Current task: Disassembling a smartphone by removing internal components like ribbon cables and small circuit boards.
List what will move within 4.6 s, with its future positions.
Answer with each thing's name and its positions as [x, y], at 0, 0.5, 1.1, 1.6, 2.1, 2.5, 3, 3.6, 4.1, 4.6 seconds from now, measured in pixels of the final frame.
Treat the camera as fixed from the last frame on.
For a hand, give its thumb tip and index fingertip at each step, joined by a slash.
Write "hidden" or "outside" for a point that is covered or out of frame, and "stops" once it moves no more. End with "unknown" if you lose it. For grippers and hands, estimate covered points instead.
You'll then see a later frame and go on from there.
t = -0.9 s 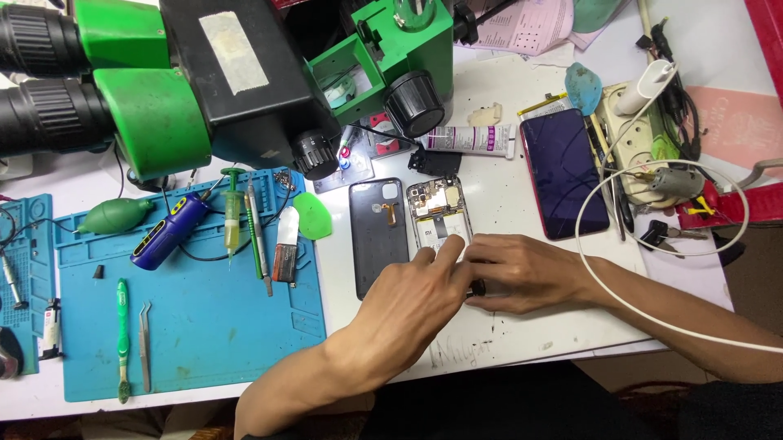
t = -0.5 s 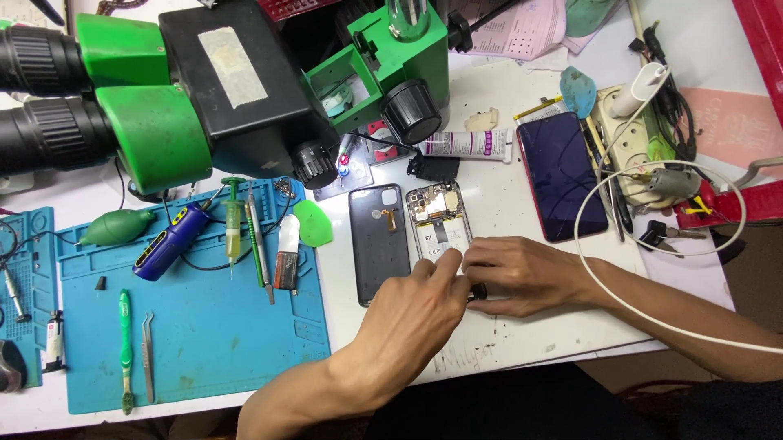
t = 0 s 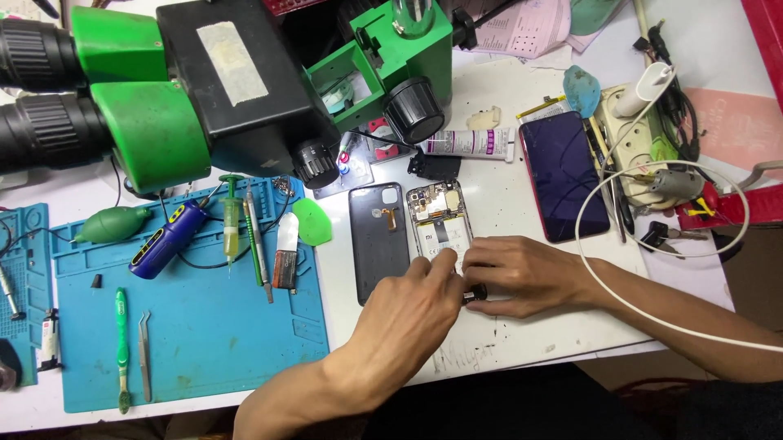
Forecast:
left hand: [425, 301]/[447, 289] [387, 291]/[417, 279] [399, 303]/[431, 281] [420, 300]/[435, 305] [444, 317]/[458, 316] [470, 299]/[472, 303] [477, 309]/[476, 305] [450, 313]/[470, 299] [443, 316]/[472, 299] [445, 285]/[419, 288]
right hand: [465, 306]/[475, 288] [467, 299]/[467, 284] [468, 287]/[478, 284] [473, 317]/[475, 290] [473, 307]/[483, 288] [486, 298]/[495, 291] [483, 302]/[485, 291] [477, 304]/[489, 291] [475, 303]/[479, 291] [470, 312]/[472, 291]

